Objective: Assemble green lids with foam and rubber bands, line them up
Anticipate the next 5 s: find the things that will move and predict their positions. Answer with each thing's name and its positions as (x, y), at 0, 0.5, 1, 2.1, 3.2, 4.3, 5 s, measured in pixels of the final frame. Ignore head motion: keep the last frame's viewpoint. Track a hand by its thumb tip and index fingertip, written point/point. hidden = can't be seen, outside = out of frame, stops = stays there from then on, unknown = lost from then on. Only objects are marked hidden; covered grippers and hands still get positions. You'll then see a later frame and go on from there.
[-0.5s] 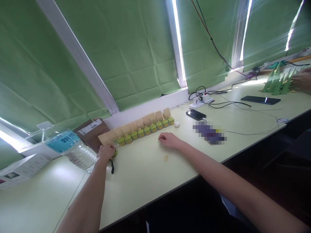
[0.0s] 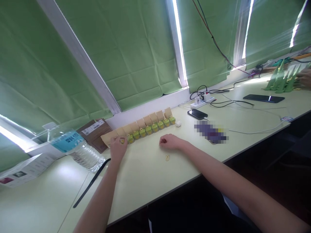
green plastic lid: (117, 153) (116, 153) (115, 154) (144, 141) (152, 143) stops
yellow rubber band: (168, 157) (162, 153) (156, 149) (156, 141) hidden hidden hidden
small clear plastic cup: (134, 144) (158, 146) (154, 147) (154, 147) hidden hidden hidden
left hand: (125, 139)/(125, 138) (152, 146)/(153, 142) (116, 158)/(116, 156) (148, 143)/(145, 135) (156, 146)/(155, 137) stops
right hand: (162, 146)/(161, 146) (168, 162)/(164, 156) (162, 156)/(163, 152) (158, 142)/(157, 140) (157, 141)/(157, 140) (157, 142)/(158, 142) (156, 142)/(156, 142)

